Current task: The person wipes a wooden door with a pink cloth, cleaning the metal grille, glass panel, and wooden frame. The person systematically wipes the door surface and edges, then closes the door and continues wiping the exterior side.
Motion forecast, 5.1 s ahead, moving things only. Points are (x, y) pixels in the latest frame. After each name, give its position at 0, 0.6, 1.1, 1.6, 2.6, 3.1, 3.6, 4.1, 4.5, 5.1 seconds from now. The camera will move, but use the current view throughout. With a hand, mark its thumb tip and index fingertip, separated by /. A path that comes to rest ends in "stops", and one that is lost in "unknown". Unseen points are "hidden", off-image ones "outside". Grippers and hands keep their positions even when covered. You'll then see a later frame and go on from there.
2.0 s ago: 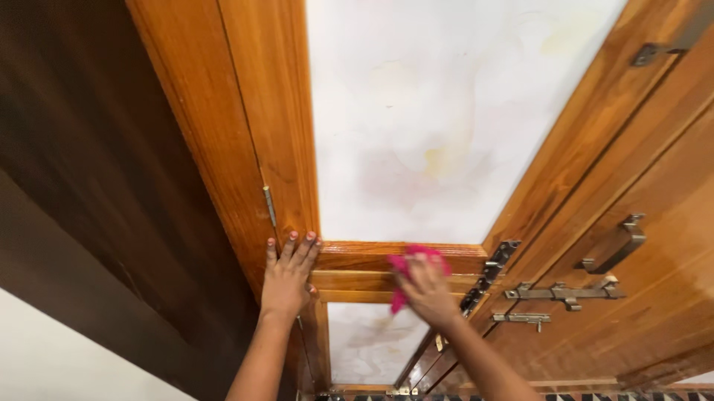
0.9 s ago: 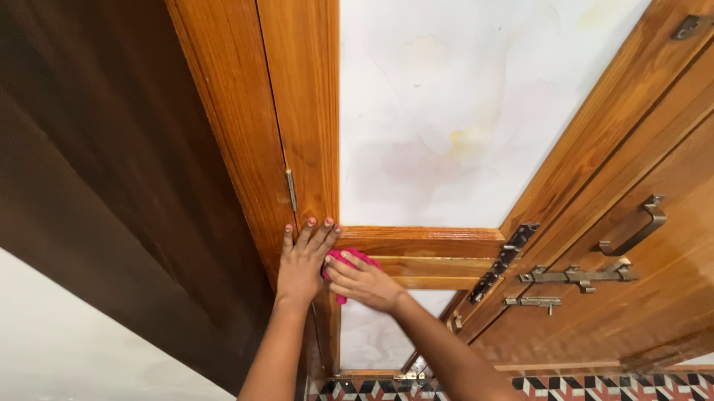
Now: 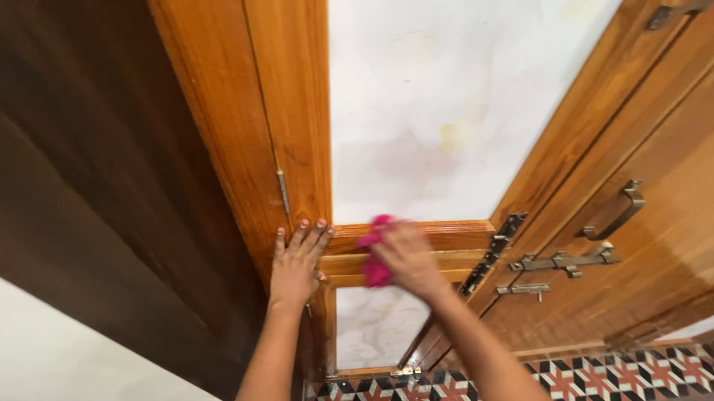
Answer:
pink cloth: (380, 250) (347, 251) (307, 139) (321, 236) (318, 270) (442, 232) (400, 236) (450, 242) (465, 287) (588, 312)
left hand: (322, 274)/(331, 227) (328, 269)/(335, 229) (282, 242)/(251, 201) (288, 292)/(253, 247) (264, 271)/(246, 263) (363, 269)/(357, 216) (363, 275)/(351, 217) (369, 285)/(351, 219) (374, 293)/(358, 228) (547, 308)/(519, 254)
right hand: (376, 273)/(372, 240) (341, 276)/(345, 245) (317, 174)/(303, 126) (319, 283)/(307, 236) (334, 281)/(304, 274) (449, 245)/(430, 217) (407, 251)/(393, 224) (451, 260)/(445, 233) (469, 301)/(467, 266) (610, 315)/(617, 282)

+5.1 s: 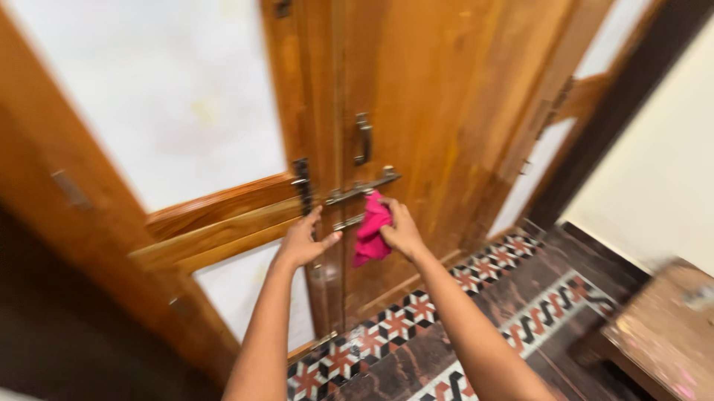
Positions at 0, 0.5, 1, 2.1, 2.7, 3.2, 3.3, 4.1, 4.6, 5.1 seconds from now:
pink cloth: (371, 229) (455, 221) (561, 197) (555, 139) (541, 100) (544, 87) (543, 89) (532, 90) (531, 92) (528, 95)
wood-framed shutter with floral glass panel: (614, 36) (614, 36) (614, 36) (614, 36) (614, 36) (614, 36) (614, 36) outside (638, 3) outside
left hand: (338, 237)/(317, 207) (454, 210)/(447, 199) (573, 194)/(551, 163) (564, 156)/(560, 119) (544, 119)/(547, 98) (531, 100)/(547, 85) (528, 103)/(546, 85) (519, 106)/(538, 87) (519, 103)/(534, 88) (521, 108)/(527, 93)
right hand: (384, 225)/(382, 200) (464, 232)/(473, 194) (566, 203)/(576, 182) (570, 152)/(580, 116) (555, 134)/(552, 119) (533, 112)/(523, 117) (530, 110)/(521, 116) (531, 110)/(527, 117) (549, 102)/(547, 113) (604, 76)/(620, 71)

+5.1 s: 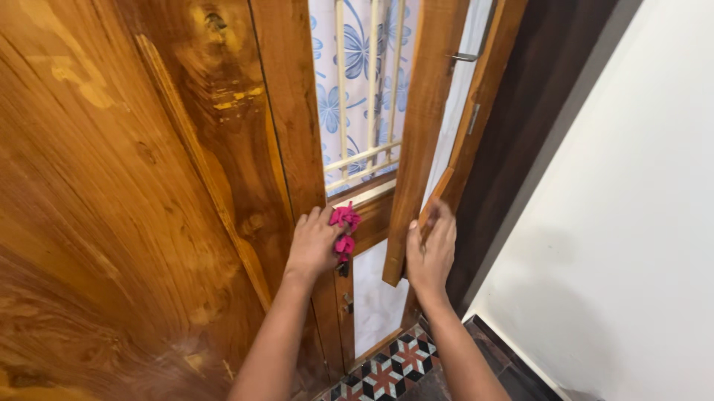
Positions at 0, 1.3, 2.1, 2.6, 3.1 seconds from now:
pink cloth: (344, 231) (271, 287) (308, 334) (306, 297) (353, 267)
wood-framed shutter with floral glass panel: (455, 106) (454, 99) (522, 162) stops
left hand: (338, 252)/(343, 228) (278, 303)/(278, 278) (285, 304)/(276, 275) (261, 299)/(270, 289) (293, 294)/(286, 275)
right hand: (416, 221)/(438, 203) (499, 242)/(521, 209) (321, 329)/(324, 303) (332, 286)/(320, 271) (359, 270)/(372, 244)

